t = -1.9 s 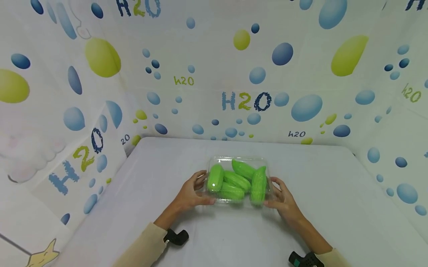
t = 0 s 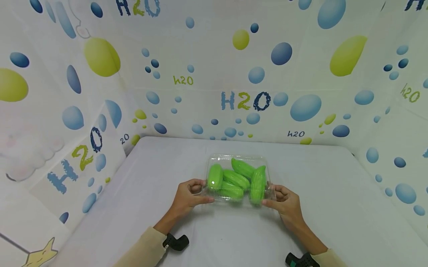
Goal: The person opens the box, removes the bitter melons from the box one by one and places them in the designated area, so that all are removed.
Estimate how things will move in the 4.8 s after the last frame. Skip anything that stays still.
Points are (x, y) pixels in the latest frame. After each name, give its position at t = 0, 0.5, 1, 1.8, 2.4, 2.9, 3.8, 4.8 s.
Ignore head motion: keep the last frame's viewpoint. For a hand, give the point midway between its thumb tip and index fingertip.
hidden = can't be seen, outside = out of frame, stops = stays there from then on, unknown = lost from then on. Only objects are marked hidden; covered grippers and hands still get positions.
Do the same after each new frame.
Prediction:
left hand: (204, 192) (204, 196) (202, 199) (201, 199) (202, 193) (202, 189) (198, 182) (199, 190)
right hand: (261, 195) (259, 197) (260, 201) (261, 202) (263, 191) (260, 179) (267, 150) (263, 141)

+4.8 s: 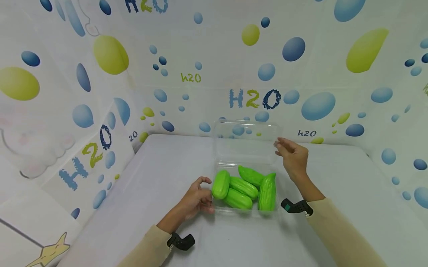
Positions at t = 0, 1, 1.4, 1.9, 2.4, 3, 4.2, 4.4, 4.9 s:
clear plastic clamshell box: (245, 177) (245, 183) (245, 184) (245, 184) (244, 184) (241, 184) (234, 185) stops
left hand: (206, 190) (207, 193) (206, 194) (206, 193) (203, 180) (209, 168) (204, 170) stops
right hand: (273, 141) (266, 160) (267, 162) (272, 161) (271, 161) (261, 171) (248, 186) stops

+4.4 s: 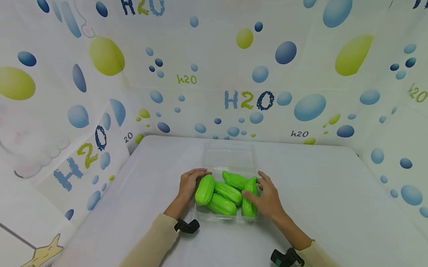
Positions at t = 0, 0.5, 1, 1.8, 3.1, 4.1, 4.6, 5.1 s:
green bitter melon: (249, 198) (249, 198) (251, 196) (246, 199) (246, 193) (258, 176) (266, 173) (271, 175)
right hand: (242, 186) (241, 186) (239, 186) (238, 187) (235, 182) (249, 168) (260, 165) (267, 168)

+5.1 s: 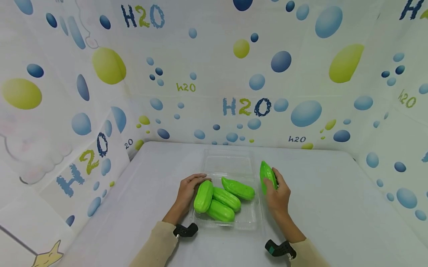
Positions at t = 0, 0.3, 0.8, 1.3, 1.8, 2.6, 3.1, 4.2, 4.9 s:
green bitter melon: (268, 179) (269, 181) (269, 184) (269, 186) stops
right hand: (265, 172) (266, 174) (266, 177) (264, 179) (265, 179) (266, 177) (260, 173) (242, 176) (231, 184)

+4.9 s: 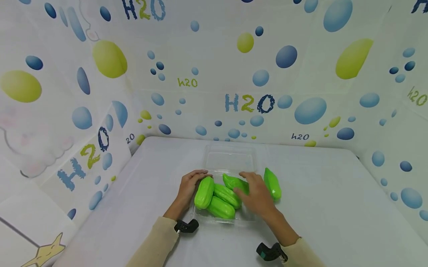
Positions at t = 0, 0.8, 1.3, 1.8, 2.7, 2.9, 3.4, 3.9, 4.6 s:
green bitter melon: (238, 185) (238, 186) (237, 185) (239, 180) (253, 170) (260, 168) (271, 168) (278, 169) (284, 173)
right hand: (232, 181) (231, 185) (232, 185) (234, 178) (248, 167) (255, 165) (267, 164) (274, 165) (281, 169)

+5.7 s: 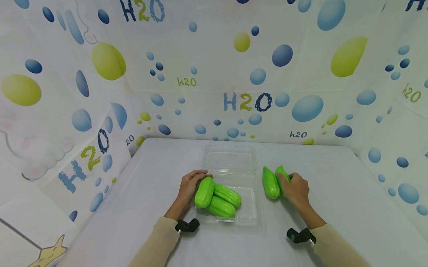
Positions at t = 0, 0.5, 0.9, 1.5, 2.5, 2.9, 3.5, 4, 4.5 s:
right hand: (279, 176) (278, 177) (278, 178) (274, 169) (245, 169) (236, 171) (227, 174) (221, 175) (212, 177)

